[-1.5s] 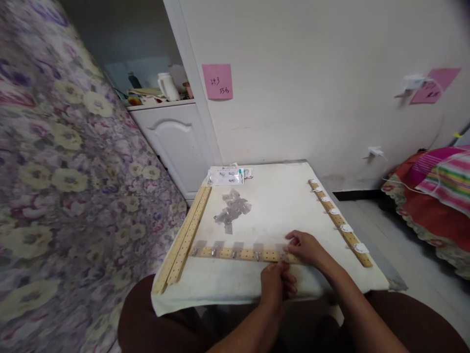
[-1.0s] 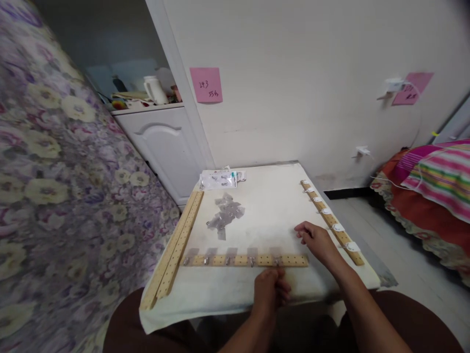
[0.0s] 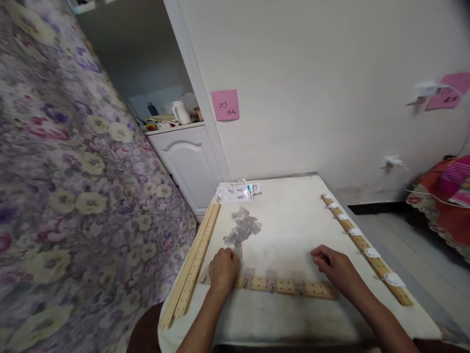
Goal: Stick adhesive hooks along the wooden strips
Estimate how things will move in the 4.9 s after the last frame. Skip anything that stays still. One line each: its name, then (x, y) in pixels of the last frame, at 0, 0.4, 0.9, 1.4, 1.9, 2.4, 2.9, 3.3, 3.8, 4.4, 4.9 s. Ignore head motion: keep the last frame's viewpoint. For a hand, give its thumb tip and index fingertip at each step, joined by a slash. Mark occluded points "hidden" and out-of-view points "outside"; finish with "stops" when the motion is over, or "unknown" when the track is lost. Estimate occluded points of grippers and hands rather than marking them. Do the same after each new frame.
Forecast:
clear adhesive hook: (237, 252) (240, 253) (294, 271) (299, 271) (305, 269) (332, 276) (335, 289) (334, 288) stops
left hand: (232, 255)/(233, 260) (233, 257)/(235, 263) (280, 282)/(287, 281) (288, 281)/(291, 282) (296, 284)/(298, 291) (321, 293)/(324, 302) (337, 294)/(341, 305) (337, 294)/(339, 300) stops
right hand: (317, 258)/(313, 259) (317, 259)/(313, 260) (307, 262)/(302, 266) (317, 259)/(314, 268) (316, 266)/(312, 259) (334, 264)/(324, 259) (336, 272)/(324, 270) (335, 270)/(320, 266) (333, 273)/(320, 266) (334, 277)/(322, 269) (333, 280)/(321, 268)

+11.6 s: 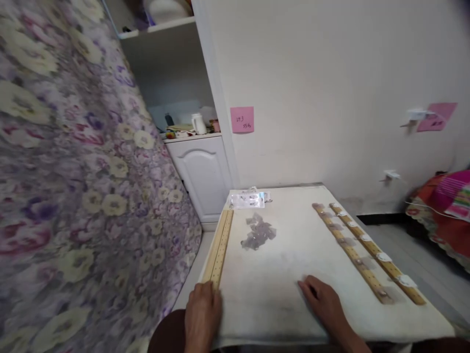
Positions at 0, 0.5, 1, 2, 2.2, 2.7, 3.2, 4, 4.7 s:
perforated wooden strip: (222, 249) (222, 248) (222, 248) (223, 251) (225, 244) (249, 235) (289, 276) (287, 283) (287, 284)
left hand: (216, 289)/(214, 288) (217, 283)/(216, 281) (230, 281)/(218, 273) (216, 285)/(222, 275) (220, 269)/(220, 269) (236, 276)/(232, 266) (249, 305)/(253, 291) (253, 287)/(261, 278) (250, 291)/(258, 276)
right hand: (301, 283)/(310, 296) (299, 284)/(310, 297) (300, 285)/(309, 297) (300, 286)/(308, 297) (300, 281)/(307, 293) (305, 276)/(307, 284) (321, 290)/(317, 270) (318, 290)/(311, 277) (315, 290)/(308, 277)

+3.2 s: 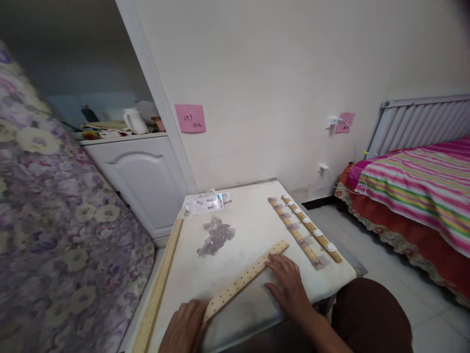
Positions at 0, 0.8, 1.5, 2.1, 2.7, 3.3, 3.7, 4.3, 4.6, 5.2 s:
perforated wooden strip: (245, 278) (246, 285) (247, 287) (246, 287) (247, 289) (245, 286) (248, 290) stops
clear adhesive hook: hidden hidden hidden (225, 239) (226, 237) (223, 257) (204, 310) (206, 309) (208, 309) (190, 313)
left hand: (203, 325)/(208, 307) (209, 303)/(218, 290) (205, 309)/(214, 289) (203, 311)/(209, 289) (203, 309)/(206, 290) (198, 310)/(199, 295) (197, 304)/(201, 305) (205, 321)/(201, 324) (208, 320)/(204, 326) (189, 329)/(189, 340)
right hand: (270, 283)/(267, 265) (271, 283)/(265, 273) (269, 283)/(263, 273) (248, 256)/(247, 257) (234, 238)/(232, 239) (232, 258)/(234, 261) (215, 304)/(218, 305) (211, 298)/(214, 292) (216, 300)/(218, 295) (197, 301)/(191, 301)

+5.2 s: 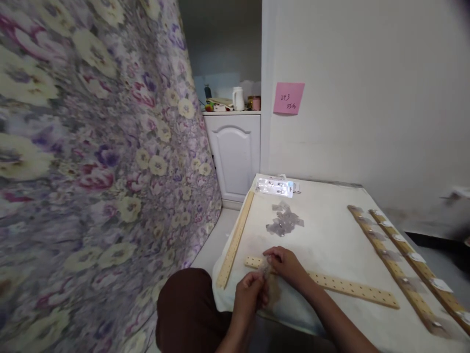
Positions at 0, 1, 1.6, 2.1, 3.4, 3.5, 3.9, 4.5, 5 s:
clear adhesive hook: (267, 266) (251, 262) stops
left hand: (265, 276)/(263, 284) (249, 268)/(252, 271) (251, 267)/(253, 271) (252, 267)/(253, 272) (254, 272)/(255, 276) (255, 273)/(255, 277) (255, 275)/(256, 279) (260, 273)/(261, 281) (260, 273)/(261, 281)
right hand: (271, 259)/(264, 256) (256, 254)/(249, 250) (256, 258)/(250, 249) (255, 260)/(249, 250) (253, 261)/(247, 251) (252, 261)/(248, 250) (264, 259)/(260, 250) (287, 277)/(284, 269) (287, 236)/(283, 234)

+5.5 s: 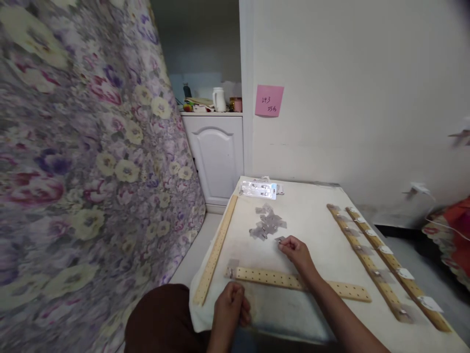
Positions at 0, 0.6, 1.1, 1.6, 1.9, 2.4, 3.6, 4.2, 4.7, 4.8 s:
clear adhesive hook: (280, 240) (273, 272) (271, 270) (269, 278) (263, 283) (252, 276) stops
left hand: (245, 286)/(244, 296) (268, 275)/(273, 274) (261, 274)/(257, 273) (264, 286)/(256, 286) (262, 292)/(256, 294) (251, 284)/(251, 290) (253, 283)/(253, 286) stops
right hand: (280, 246)/(283, 249) (275, 279)/(278, 278) (282, 268)/(284, 271) (277, 272)/(278, 270) (268, 273)/(267, 275) (255, 268)/(250, 265) (256, 270)/(252, 262) stops

